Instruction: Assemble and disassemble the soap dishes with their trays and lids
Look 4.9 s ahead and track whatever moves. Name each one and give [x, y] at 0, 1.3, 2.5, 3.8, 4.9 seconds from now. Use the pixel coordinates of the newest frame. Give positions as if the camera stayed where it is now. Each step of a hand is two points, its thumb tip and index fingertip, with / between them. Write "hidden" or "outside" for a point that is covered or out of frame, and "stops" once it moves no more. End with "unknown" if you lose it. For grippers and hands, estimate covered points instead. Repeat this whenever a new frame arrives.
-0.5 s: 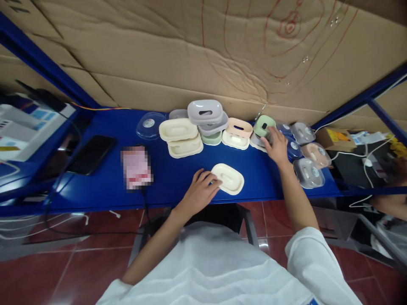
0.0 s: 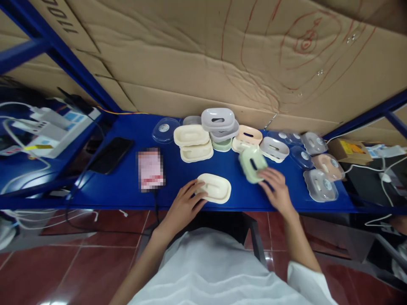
cream soap dish base: [214, 188] [217, 196] [217, 189] hidden hidden
green slotted tray: [253, 164] [215, 185] [216, 177] [215, 182] [216, 184]
clear lid with sticker: [301, 157] [301, 157] [301, 158] [217, 181] [218, 182]
left hand: [205, 200]/[208, 196] [207, 201]/[214, 194] [209, 192]/[213, 186] [209, 196]/[210, 178] [211, 197]/[212, 180]
right hand: [264, 181]/[259, 173] [226, 203]/[218, 194] [287, 161]/[294, 154] [225, 196]/[213, 188] [221, 202]/[214, 187]

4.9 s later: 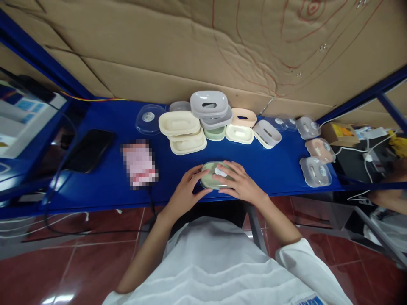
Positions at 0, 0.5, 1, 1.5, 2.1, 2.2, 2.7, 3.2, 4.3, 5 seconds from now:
green slotted tray: [215, 175] [216, 177] [297, 138] [296, 142] stops
clear lid with sticker: [216, 173] [218, 175] [297, 137] hidden hidden hidden [296, 139] stops
cream soap dish base: [240, 134] [240, 134] [240, 134] [240, 134] [240, 134] [240, 134] [240, 134] [222, 172] [215, 184] hidden
grey slotted tray: [268, 133] [268, 133] [268, 133] [268, 133] [268, 133] [268, 133] [263, 142] [252, 155] [216, 175] [223, 171]
clear lid with sticker: [290, 124] [290, 124] [290, 124] [280, 121] [268, 123] [267, 122] [260, 124] [260, 124] [259, 125] [243, 143]
clear lid with sticker: [278, 123] [278, 123] [278, 123] [278, 123] [278, 123] [278, 123] [278, 123] [278, 123] [259, 128] [243, 145]
left hand: [210, 189]/[209, 171] [210, 190]/[210, 173] [208, 186]/[211, 174] [207, 185]/[210, 177] [208, 184]/[211, 178] [208, 184]/[211, 178] [218, 176]/[227, 164] [224, 195]/[234, 186] [208, 190]/[212, 181] [215, 185]/[214, 163]
right hand: [220, 192]/[212, 178] [222, 193]/[214, 182] [294, 142]/[301, 136] [276, 128]/[275, 115] [278, 126]/[280, 120] [274, 125]/[276, 121] [254, 155]/[253, 145] [245, 176]/[245, 162] [258, 141]/[262, 128] [243, 155]/[248, 138]

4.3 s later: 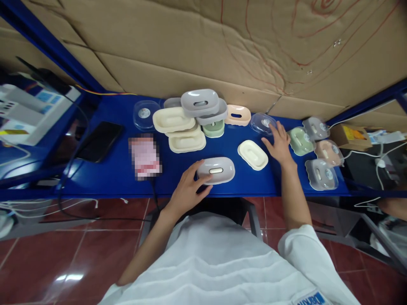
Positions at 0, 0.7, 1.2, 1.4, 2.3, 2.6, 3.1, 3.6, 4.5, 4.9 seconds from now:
grey slotted tray: [216, 170] [223, 166] [216, 169] [214, 170] [269, 126] [265, 124] stops
cream soap dish base: [252, 154] [252, 154] [252, 154] [252, 154] [252, 154] [252, 154] [250, 172] [222, 171] [220, 174] [217, 174]
clear lid with sticker: [263, 124] [246, 141] [231, 148] [215, 168] [270, 123] [266, 121] stops
clear lid with sticker: [263, 126] [246, 143] [252, 139] [252, 139] [252, 139] [252, 139] [248, 143] [222, 169] [244, 143] [244, 143]
peach slotted tray: [237, 115] [237, 115] [237, 115] [237, 115] [237, 115] [237, 115] [237, 115] [237, 115] [236, 117] [227, 158]
left hand: [209, 185]/[213, 178] [216, 182]/[216, 159] [212, 183]/[206, 155] [210, 183]/[207, 158] [210, 181]/[210, 160] [208, 179]/[211, 164] [237, 192]/[243, 183] [213, 181]/[217, 165] [212, 184]/[214, 182] [211, 183]/[213, 164]
right hand: [262, 139]/[267, 127] [245, 153]/[252, 136] [239, 165]/[236, 147] [226, 185]/[216, 170] [266, 141]/[274, 122] [269, 135]/[272, 121] [251, 155]/[251, 145] [231, 181]/[226, 166] [238, 121]/[236, 117] [233, 170]/[227, 164]

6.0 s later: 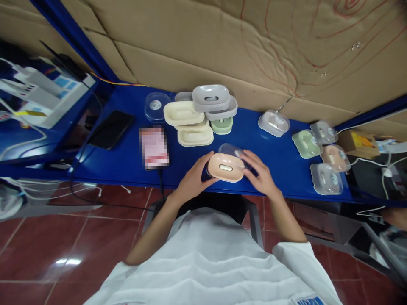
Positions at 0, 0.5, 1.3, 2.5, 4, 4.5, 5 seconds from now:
clear lid with sticker: [232, 155] [225, 163] [260, 120] stops
peach slotted tray: [226, 168] [224, 166] [259, 123] stops
grey slotted tray: [211, 97] [211, 97] [210, 96] [255, 152] [224, 161] [220, 163] [221, 167]
cream soap dish base: [195, 136] [195, 136] [195, 136] [195, 136] [195, 136] [219, 175] [221, 178]
cream soap dish base: [184, 113] [184, 113] [184, 113] [184, 113] [198, 142] stops
clear lid with sticker: [156, 107] [156, 107] [156, 107] [157, 105] [192, 143] [218, 158] [221, 164]
left hand: [218, 179]/[214, 153] [218, 178]/[217, 157] [214, 173]/[217, 159] [163, 118]/[158, 104] [195, 157]/[190, 149] [213, 170]/[213, 163] [218, 182]/[218, 174]
right hand: [244, 169]/[241, 155] [230, 184]/[227, 171] [220, 110]/[216, 101] [247, 173]/[244, 163] [233, 177]/[226, 169] [228, 179]/[222, 172] [233, 181]/[233, 162]

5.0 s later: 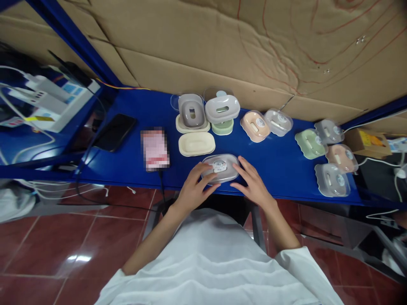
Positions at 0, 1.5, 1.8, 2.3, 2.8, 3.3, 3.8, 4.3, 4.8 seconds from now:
grey slotted tray: [221, 169] [271, 124] [270, 115] stops
grey slotted tray: [223, 108] [223, 108] [223, 108] [221, 106] [226, 150] [218, 159] stops
cream soap dish base: [196, 144] [196, 143] [198, 143] [213, 158] [218, 163] [218, 169] hidden hidden hidden
clear lid with sticker: [220, 166] [272, 121] [272, 112] stops
clear lid with sticker: [220, 95] [220, 95] [220, 95] [220, 95] [220, 95] [220, 95] [219, 98] [219, 156] [219, 156]
left hand: [218, 184]/[218, 176] [207, 164]/[207, 149] [207, 164]/[209, 153] [212, 170]/[216, 163] [212, 171]/[213, 153] [212, 170]/[215, 162] [211, 171]/[215, 164] [213, 172]/[210, 149] [212, 172]/[210, 155]
right hand: [233, 183]/[233, 164] [267, 141]/[277, 127] [267, 128]/[279, 113] [235, 130]/[227, 116] [233, 164]/[228, 158] [230, 162]/[220, 155] [222, 113]/[225, 101] [225, 170]/[227, 155] [229, 172]/[222, 160]

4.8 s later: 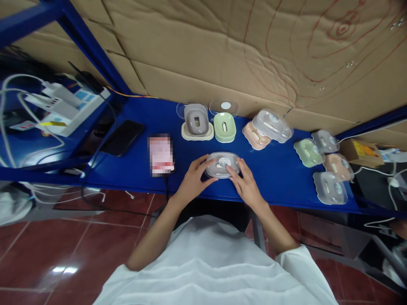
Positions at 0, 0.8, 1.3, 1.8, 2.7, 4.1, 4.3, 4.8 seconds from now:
grey slotted tray: [223, 166] [224, 167] [262, 166] [285, 157] stops
cream soap dish base: [197, 136] [197, 136] [197, 136] [204, 155] [200, 153] stops
clear lid with sticker: [223, 163] [224, 165] [263, 163] [287, 155] stops
clear lid with sticker: [224, 108] [224, 108] [224, 108] [224, 108] [224, 108] [230, 171] [229, 172] [233, 172]
green slotted tray: [225, 127] [225, 127] [225, 127] [225, 129] [232, 176] [230, 172] [231, 175] [232, 175]
left hand: [216, 178]/[214, 161] [216, 179]/[215, 161] [213, 162]/[207, 144] [210, 167]/[208, 161] [226, 189]/[228, 183] [222, 185]/[223, 168] [222, 185]/[222, 171] [223, 184]/[224, 165]
right hand: [232, 178]/[226, 166] [229, 180]/[222, 166] [264, 179]/[264, 164] [219, 145]/[221, 132] [234, 133]/[228, 119] [234, 189]/[228, 174] [233, 189]/[226, 176] [238, 186]/[235, 174]

